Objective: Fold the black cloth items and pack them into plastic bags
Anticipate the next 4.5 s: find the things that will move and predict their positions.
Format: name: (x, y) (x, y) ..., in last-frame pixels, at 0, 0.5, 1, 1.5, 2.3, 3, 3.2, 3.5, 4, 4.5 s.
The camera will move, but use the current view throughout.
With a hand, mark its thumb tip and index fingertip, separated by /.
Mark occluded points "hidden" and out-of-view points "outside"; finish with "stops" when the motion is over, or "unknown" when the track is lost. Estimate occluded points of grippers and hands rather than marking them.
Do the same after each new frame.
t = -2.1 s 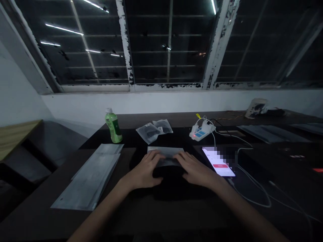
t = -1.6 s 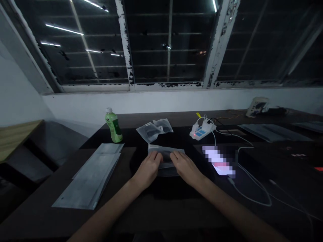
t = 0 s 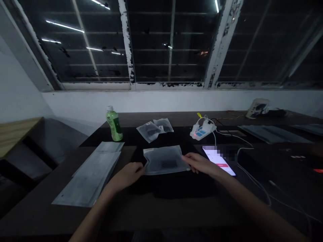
frosted plastic zip bag: (165, 160) (157, 126) (156, 139) stops
black cloth item: (170, 187) (170, 187) (166, 177) (165, 183) (168, 179) (170, 179) (171, 180) (171, 181) (167, 177) (162, 180)
left hand: (147, 168)/(141, 177) (142, 184)/(142, 181) (137, 183)/(138, 187) (141, 152)/(142, 153) (143, 191)/(147, 177) (131, 171)/(138, 169) (126, 194)/(136, 194) (144, 197)/(150, 188) (147, 186)/(139, 166) (122, 172)/(127, 168)
right hand: (181, 157)/(183, 162) (174, 126)/(168, 129) (181, 157)/(176, 154) (181, 148)/(179, 150) (207, 192)/(201, 187) (211, 183)/(204, 175) (219, 201)/(209, 192) (207, 191)/(202, 186) (195, 173)/(191, 167) (183, 165)/(184, 162)

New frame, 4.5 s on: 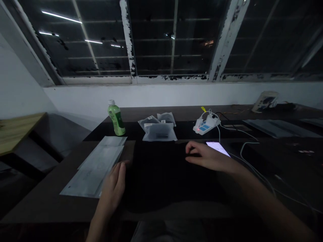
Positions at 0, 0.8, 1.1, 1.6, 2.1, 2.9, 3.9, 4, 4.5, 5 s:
frosted zip bag with logo: (93, 171) (93, 171) (93, 171) (93, 171) (92, 171) (162, 139) (166, 149) (170, 150) (165, 149) (164, 151)
black cloth item: (166, 173) (162, 174) (160, 170) (163, 177) (160, 179) (166, 178) (170, 177) stops
left hand: (125, 165)/(130, 162) (123, 168)/(130, 166) (124, 169)/(129, 167) (157, 169)/(166, 156) (112, 172)/(112, 170) (152, 153)/(159, 146) (161, 167)/(167, 158) (161, 168)/(168, 159) (157, 168)/(170, 161) (153, 173)/(165, 170)
right hand: (187, 159)/(188, 156) (185, 156)/(182, 153) (185, 151)/(184, 149) (171, 171)/(170, 174) (170, 166)/(175, 170) (178, 174)/(176, 169) (176, 169)/(171, 158) (187, 171)/(177, 167) (186, 161)/(174, 155) (184, 160)/(175, 155)

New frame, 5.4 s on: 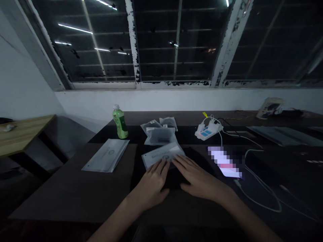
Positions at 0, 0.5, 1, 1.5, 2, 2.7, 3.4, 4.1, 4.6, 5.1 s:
frosted zip bag with logo: (163, 157) (167, 155) (171, 157) (173, 158) (169, 155) (166, 160) (170, 162) (168, 165) (164, 148) (161, 122)
black cloth item: (173, 178) (171, 173) (172, 173) (173, 170) hidden hidden hidden hidden hidden hidden
left hand: (166, 188)/(172, 164) (157, 172)/(167, 167) (163, 171)/(168, 162) (163, 168)/(168, 159) (166, 164)/(171, 161) (142, 168)/(143, 172) (151, 171)/(150, 180) (145, 175)/(143, 185) (142, 177)/(144, 183) (139, 208)/(139, 201)
right hand: (185, 185)/(172, 163) (183, 168)/(173, 167) (188, 172)/(182, 171) (188, 167)/(177, 166) (186, 165)/(175, 156) (190, 176)/(181, 163) (155, 182)/(150, 178) (192, 168)/(190, 161) (173, 143)/(173, 144) (186, 157)/(187, 158)

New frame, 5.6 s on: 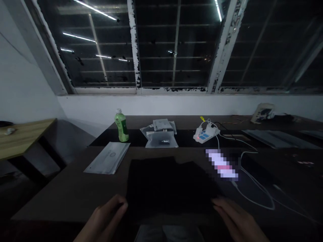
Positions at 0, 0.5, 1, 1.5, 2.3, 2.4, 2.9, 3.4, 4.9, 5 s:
frosted zip bag with logo: (108, 157) (108, 157) (108, 157) (108, 157) (108, 157) (108, 157) (108, 157) (108, 157) (172, 161) (172, 162)
black cloth item: (171, 190) (170, 180) (172, 180) (173, 181) (156, 185) (157, 184) (161, 184) (163, 188) (173, 191) (171, 190)
left hand: (124, 213)/(127, 208) (141, 157)/(138, 150) (145, 177)/(145, 172) (131, 175)/(133, 171) (133, 176)/(134, 175) (133, 177)/(134, 176) (136, 178)/(136, 185) (123, 169)/(120, 163) (154, 177)/(169, 166) (151, 179)/(168, 166)
right hand: (219, 209)/(210, 204) (196, 161)/(195, 159) (203, 180)/(201, 172) (212, 178)/(218, 184) (177, 185)/(175, 179) (181, 181)/(186, 181) (177, 182)/(172, 177) (170, 206)/(167, 207) (178, 178)/(170, 178) (179, 177)/(172, 178)

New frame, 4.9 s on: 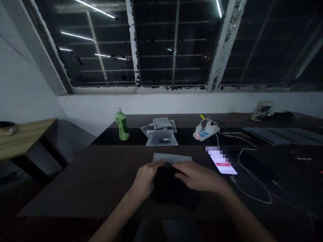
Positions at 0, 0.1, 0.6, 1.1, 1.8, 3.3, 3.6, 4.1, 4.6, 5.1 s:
frosted zip bag with logo: (172, 159) (172, 159) (170, 158) (165, 157) (167, 154) (170, 160) (170, 163) (168, 164) (166, 160) (174, 153)
black cloth item: (173, 187) (171, 186) (168, 180) (170, 180) (170, 178) (171, 178) (171, 175) hidden hidden hidden
left hand: (155, 174)/(169, 163) (152, 176)/(168, 163) (159, 167)/(162, 166) (154, 167)/(160, 162) (155, 167)/(161, 167) (164, 179)/(169, 165) (161, 171)/(165, 174) (152, 170)/(162, 163) (151, 167)/(150, 157) (158, 162)/(157, 169)
right hand: (178, 175)/(171, 175) (179, 173)/(172, 175) (172, 170)/(168, 167) (178, 173)/(174, 166) (178, 166)/(174, 168) (179, 182)/(174, 169) (184, 173)/(176, 174) (180, 170)/(173, 167) (187, 168)/(179, 156) (162, 170)/(160, 169)

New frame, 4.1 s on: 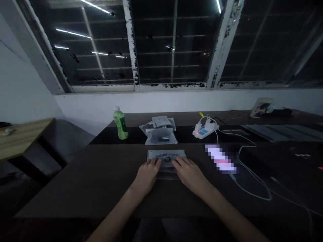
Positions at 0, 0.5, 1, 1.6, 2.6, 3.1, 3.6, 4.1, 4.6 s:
frosted zip bag with logo: (167, 163) (165, 158) (172, 150) (166, 151) (163, 155) (163, 156) (155, 159) (128, 153) (121, 151)
left hand: (152, 169)/(161, 161) (150, 166)/(149, 155) (157, 161)/(156, 168) (150, 160)/(149, 164) (145, 165)/(144, 171) (146, 165)/(144, 172) (137, 161)/(136, 157) (127, 173)/(134, 166) (145, 159)/(143, 149)
right hand: (179, 168)/(172, 165) (186, 166)/(179, 155) (161, 168)/(159, 167) (173, 165)/(171, 167) unknown

